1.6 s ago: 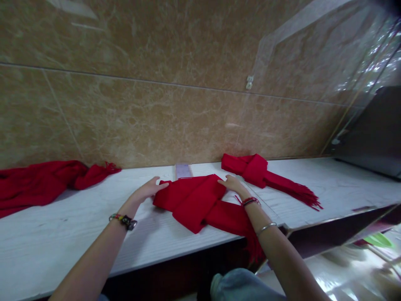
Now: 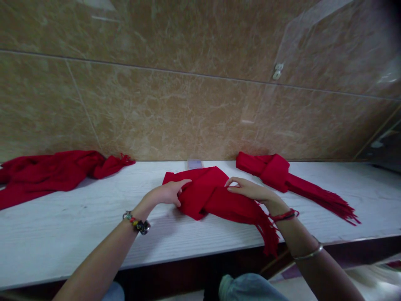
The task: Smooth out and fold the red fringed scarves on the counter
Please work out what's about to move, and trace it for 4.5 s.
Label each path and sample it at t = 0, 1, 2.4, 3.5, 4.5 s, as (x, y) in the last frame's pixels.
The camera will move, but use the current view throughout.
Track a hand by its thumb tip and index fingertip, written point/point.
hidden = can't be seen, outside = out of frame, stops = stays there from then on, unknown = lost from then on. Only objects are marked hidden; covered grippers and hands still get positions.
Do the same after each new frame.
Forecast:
red fringed scarf: (208, 196) (205, 199) (205, 188) (205, 191) (204, 193)
left hand: (179, 206)/(191, 180) (178, 173)/(181, 174) (172, 184)/(180, 173) (173, 183)/(179, 181) (167, 182)/(172, 177)
right hand: (229, 189)/(226, 188) (214, 168)/(216, 172) (179, 188)/(172, 185) (169, 191)/(169, 193) (161, 205)/(158, 207)

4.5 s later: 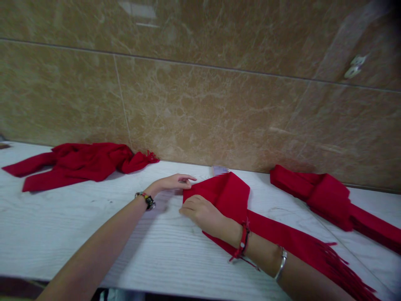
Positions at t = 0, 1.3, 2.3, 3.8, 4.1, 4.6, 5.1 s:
red fringed scarf: (236, 209) (234, 209) (235, 198) (223, 224) (223, 224) (224, 217) (222, 223)
left hand: (193, 188)/(197, 182) (185, 197)/(190, 190) (179, 200)/(187, 193) (182, 205)/(187, 203) (184, 203)/(188, 201) (185, 206)/(190, 201) (192, 216)/(197, 202)
right hand: (186, 214)/(181, 215) (195, 222)/(188, 218) (205, 201)/(199, 191) (189, 184)/(186, 176) (189, 182)/(183, 176) (199, 198)/(188, 188) (218, 217)/(210, 199)

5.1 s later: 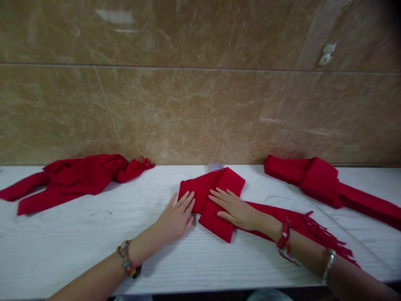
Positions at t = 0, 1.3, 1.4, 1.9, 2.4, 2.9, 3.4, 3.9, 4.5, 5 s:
red fringed scarf: (222, 219) (228, 205) (228, 203) (227, 202) (224, 203) (229, 201) (230, 201) (229, 206) stops
left hand: (193, 216)/(196, 202) (198, 172)/(197, 170) (199, 174)/(199, 171) (200, 168)/(197, 163) (210, 203)/(209, 189) (217, 221)/(221, 195) (216, 222)/(219, 195) (217, 223)/(220, 193) (217, 230)/(224, 197) (217, 223)/(222, 202)
right hand: (218, 214)/(208, 197) (240, 171)/(237, 167) (238, 170)/(236, 166) (240, 168)/(237, 161) (229, 219)/(222, 196) (258, 224)/(249, 205) (253, 221)/(240, 214) (252, 231)/(237, 221) (233, 225)/(232, 225) (310, 239)/(278, 225)

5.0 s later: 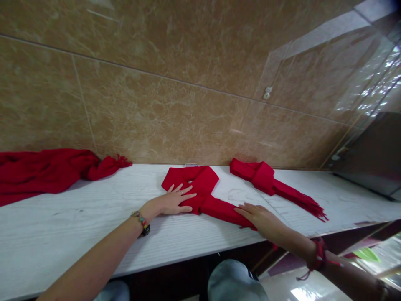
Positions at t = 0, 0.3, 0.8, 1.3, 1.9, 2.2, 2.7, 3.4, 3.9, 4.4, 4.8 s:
red fringed scarf: (202, 197) (203, 196) (202, 198) (202, 197) (204, 196) (204, 193) (198, 188) (201, 188) (197, 190) stops
right hand: (253, 216)/(236, 209) (259, 223)/(238, 212) (237, 220)/(230, 206) (245, 214)/(238, 206) (264, 210)/(258, 202) (250, 221)/(239, 215) (275, 198)/(266, 199) (274, 210)/(256, 203) (281, 217)/(274, 220) (270, 216)/(267, 219) (246, 211)/(240, 210)

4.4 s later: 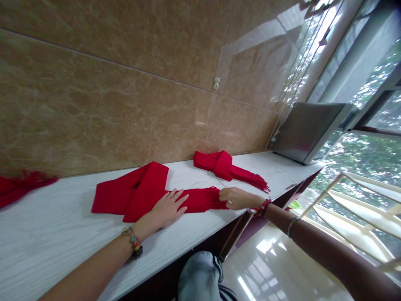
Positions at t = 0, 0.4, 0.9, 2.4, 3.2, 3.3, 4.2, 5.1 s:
red fringed scarf: (153, 196) (153, 196) (153, 195) (153, 195) (152, 196) (153, 195) (155, 205) (177, 208)
left hand: (185, 208)/(188, 196) (187, 208)/(187, 199) (183, 209)/(184, 208) (180, 213)/(182, 212) (179, 219)/(183, 218) (181, 214)/(181, 217) (109, 196)/(106, 191) (132, 200)/(129, 191)
right hand: (228, 203)/(226, 207) (205, 206)/(200, 207) (205, 201)/(203, 202) (206, 212)/(201, 212) (203, 216)/(199, 216) (198, 207)/(192, 203) (154, 168)/(153, 170) (176, 173)/(175, 173)

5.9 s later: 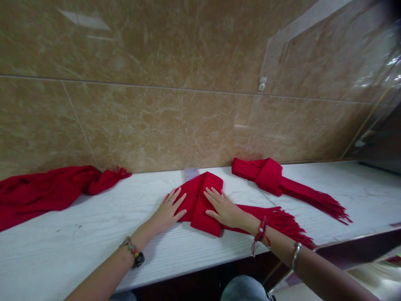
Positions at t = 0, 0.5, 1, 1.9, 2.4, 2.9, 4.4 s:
red fringed scarf: (211, 212) (210, 210) (214, 212) (268, 174) (268, 175) (270, 173) (271, 170)
left hand: (183, 209)/(185, 195) (170, 197)/(167, 188) (180, 200)/(176, 193) (242, 160)/(242, 157) (241, 161)/(238, 155) (246, 161)/(244, 150) (242, 171)/(250, 163)
right hand: (205, 213)/(202, 195) (217, 183)/(216, 176) unknown

